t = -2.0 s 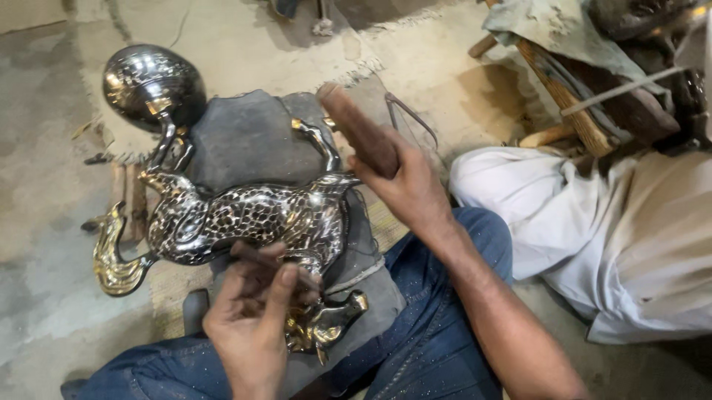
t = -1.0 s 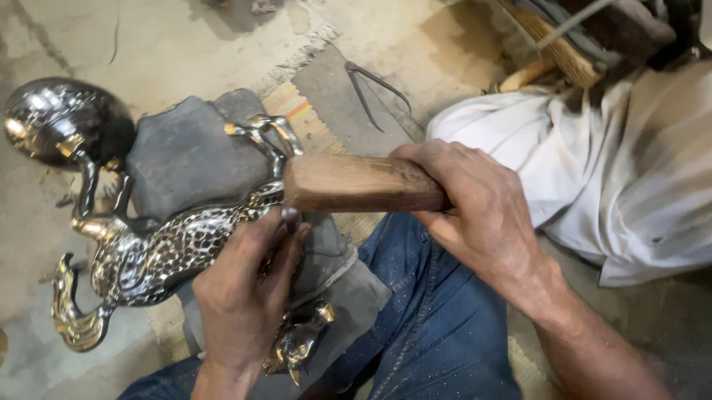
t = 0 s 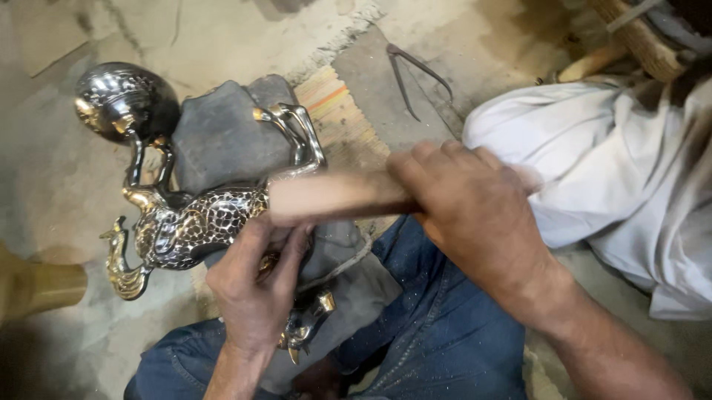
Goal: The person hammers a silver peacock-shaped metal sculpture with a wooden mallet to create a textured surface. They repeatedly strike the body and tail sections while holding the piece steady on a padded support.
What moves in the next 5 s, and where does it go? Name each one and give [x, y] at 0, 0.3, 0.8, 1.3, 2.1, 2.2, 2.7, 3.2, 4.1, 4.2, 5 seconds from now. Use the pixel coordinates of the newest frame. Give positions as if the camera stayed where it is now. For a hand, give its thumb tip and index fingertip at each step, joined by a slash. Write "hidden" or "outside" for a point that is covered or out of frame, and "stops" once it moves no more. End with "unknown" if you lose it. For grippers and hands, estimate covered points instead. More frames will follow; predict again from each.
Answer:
wooden mallet stick: [378, 192] [376, 186] [365, 167] [368, 168] [359, 170] [344, 161] [331, 178] [352, 175] [359, 170] [342, 159] [347, 168]
small metal chisel: [276, 247] [271, 254] [277, 230] [268, 252] [267, 257] [276, 233] [279, 257] [283, 249] [291, 236] [291, 235] [276, 260]
left hand: [303, 229]/[285, 207] [302, 231]/[286, 218] [298, 233]/[280, 204] [300, 232]/[283, 211] [298, 234]/[282, 216] [298, 232]/[283, 211] [301, 243]/[284, 223] [303, 240]/[282, 225] [303, 244]/[285, 227] [305, 239]/[285, 221] [301, 238]/[284, 221]
right hand: [404, 195]/[401, 167] [408, 185]/[396, 156] [390, 178]/[389, 139] [389, 162]/[383, 143] [389, 165]/[380, 146] [377, 152]/[379, 140] [378, 171]/[352, 143] [370, 149]/[344, 128] [381, 160]/[359, 135] [379, 164]/[352, 125] [371, 155]/[352, 130]

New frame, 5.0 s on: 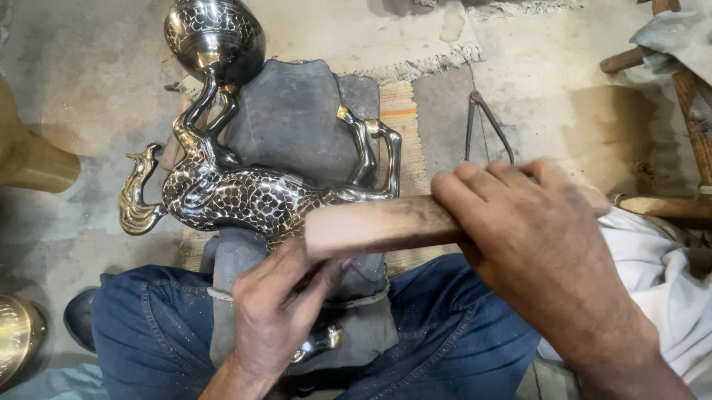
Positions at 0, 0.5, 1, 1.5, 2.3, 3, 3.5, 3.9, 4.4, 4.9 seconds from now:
wooden mallet stick: [423, 221] [406, 218] [400, 216] [391, 223] [378, 235] [396, 217] [397, 226] [396, 238] [412, 219] [425, 202]
small metal chisel: [306, 278] [308, 277] hidden hidden hidden [303, 281] [281, 287] [288, 290] [326, 263] [334, 261]
left hand: [339, 265]/[331, 241] [338, 272]/[334, 242] [340, 270]/[331, 247] [338, 275]/[331, 253] [338, 275]/[333, 256] [335, 272]/[330, 247] [319, 270]/[309, 249] [328, 275]/[324, 251] [337, 271]/[330, 246] [336, 278]/[327, 247]
right hand: [453, 219]/[449, 187] [450, 232]/[442, 191] [432, 213]/[424, 178] [426, 202]/[417, 182] [425, 217]/[409, 182] [440, 215]/[432, 184] [436, 224]/[427, 186] [425, 238]/[407, 195] [443, 223]/[451, 197] [440, 242]/[450, 211]

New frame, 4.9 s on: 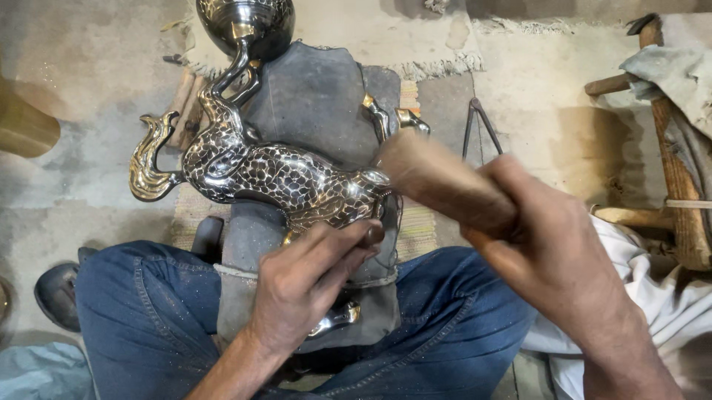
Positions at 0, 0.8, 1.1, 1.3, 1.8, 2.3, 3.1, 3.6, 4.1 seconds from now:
wooden mallet stick: [456, 189] [465, 208] [460, 237] [451, 242] [454, 235] [441, 245] [450, 259] [441, 244] [465, 248]
small metal chisel: [367, 238] [367, 250] [359, 247] [359, 247] [337, 257] [343, 260] [354, 267] [358, 265] [363, 263]
left hand: [367, 255]/[363, 224] [363, 265]/[364, 234] [361, 261]/[358, 232] [360, 262]/[360, 236] [359, 263]/[352, 240] [356, 267]/[356, 248] [356, 272]/[356, 240] [349, 267]/[349, 250] [356, 274]/[361, 243]
right hand: [467, 227]/[479, 199] [477, 234]/[487, 193] [480, 228]/[488, 194] [478, 239]/[477, 199] [500, 245]/[485, 206] [482, 236]/[483, 205] [484, 241]/[485, 206] [481, 240]/[474, 214] [468, 232]/[483, 207]

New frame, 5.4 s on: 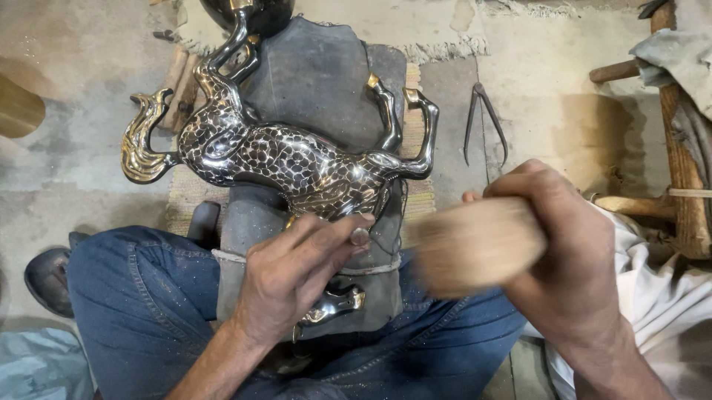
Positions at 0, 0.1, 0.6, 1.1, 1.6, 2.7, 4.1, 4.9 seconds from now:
wooden mallet stick: [484, 242] [455, 232] [448, 234] [449, 102] [445, 83] [506, 170] [493, 185] [487, 186]
small metal chisel: [356, 239] [357, 241] [326, 238] [292, 234] [383, 177] [391, 194] [361, 214] [361, 212]
engraved silver and gold horse sculpture: [274, 157] [274, 157] [274, 157] [281, 154] [296, 137] [302, 141] stops
left hand: [348, 258]/[351, 224] [354, 258]/[357, 226] [353, 254]/[354, 238] [311, 231]/[306, 211] [393, 202]/[391, 165] [394, 213]/[393, 183] [392, 210]/[385, 193] [389, 214]/[390, 188]
right hand: [466, 215]/[491, 191] [487, 227]/[490, 185] [470, 214]/[476, 196] [407, 139]/[427, 125] [421, 118]/[454, 91] [525, 190]/[548, 159] [521, 196]/[529, 167] [524, 207]/[536, 166]

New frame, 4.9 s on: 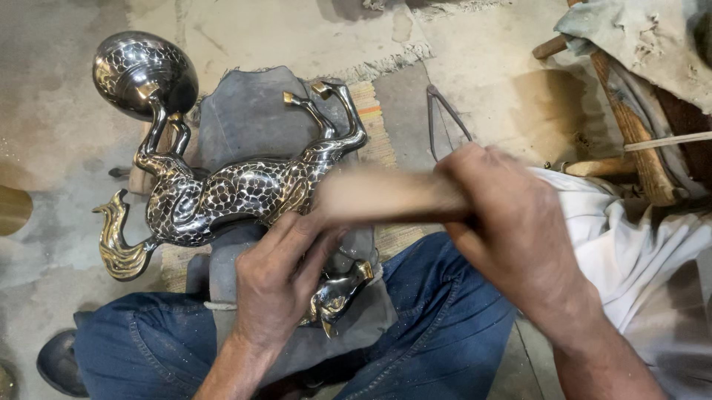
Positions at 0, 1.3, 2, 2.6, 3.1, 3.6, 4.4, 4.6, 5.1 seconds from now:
wooden mallet stick: [412, 197] [418, 194] [409, 199] [393, 178] [394, 192] [391, 167] [400, 190] [400, 188] [385, 175]
small metal chisel: [311, 242] [307, 247] [303, 252] [313, 233] [306, 248] [311, 230] [303, 241] [308, 236] [313, 224]
left hand: [338, 239]/[333, 215] [337, 240]/[331, 222] [335, 239]/[327, 219] [327, 239]/[318, 211] [333, 241]/[324, 221] [324, 238]/[312, 212] [327, 241]/[318, 220] [326, 240]/[319, 225] [321, 239]/[312, 213]
right hand: [451, 209]/[445, 171] [449, 194]/[444, 175] [432, 196]/[431, 175] [426, 188]/[432, 172] [421, 179]/[419, 163] [418, 195]/[423, 165] [429, 189]/[418, 163] [427, 184]/[420, 170] [424, 186]/[422, 171]

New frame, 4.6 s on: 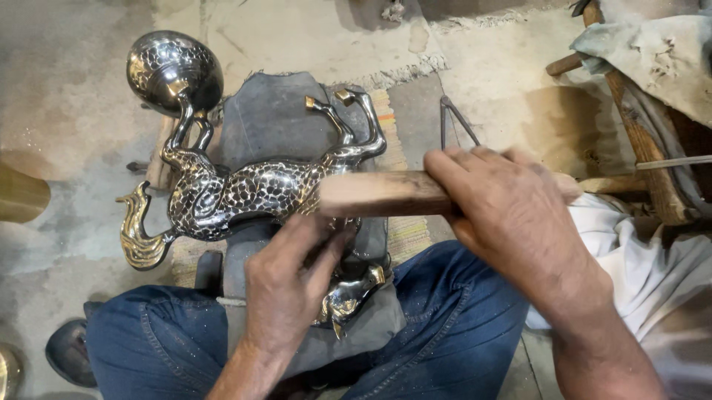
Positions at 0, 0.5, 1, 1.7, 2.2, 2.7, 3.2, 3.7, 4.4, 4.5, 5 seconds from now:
wooden mallet stick: [421, 193] [406, 181] [423, 195] [403, 180] [358, 314] [359, 347] [404, 280] [424, 270] [414, 291] [414, 297] [411, 283]
small metal chisel: [328, 236] [334, 225] [322, 244] [336, 232] [138, 185] [181, 177] [317, 298] [325, 293] [336, 285] [338, 284] [321, 315]
engraved silver and gold horse sculpture: [268, 189] [268, 189] [268, 189] [268, 189] [269, 200] [295, 207] stops
left hand: [345, 240]/[339, 225] [341, 240]/[333, 213] [341, 240]/[334, 221] [346, 250]/[337, 228] [155, 175]/[142, 162] [198, 176]/[190, 162] [335, 299]/[328, 271] [338, 303]/[330, 286] [333, 311]/[327, 286] [333, 308]/[337, 278] [334, 312]/[326, 291]
right hand: [447, 190]/[442, 177] [444, 193]/[443, 178] [442, 190]/[435, 173] [441, 189]/[441, 169] [382, 333]/[364, 286] [381, 369]/[370, 313] [431, 296]/[422, 244] [448, 281]/[443, 232] [442, 292]/[437, 257] [447, 285]/[442, 252] [448, 287]/[447, 253]

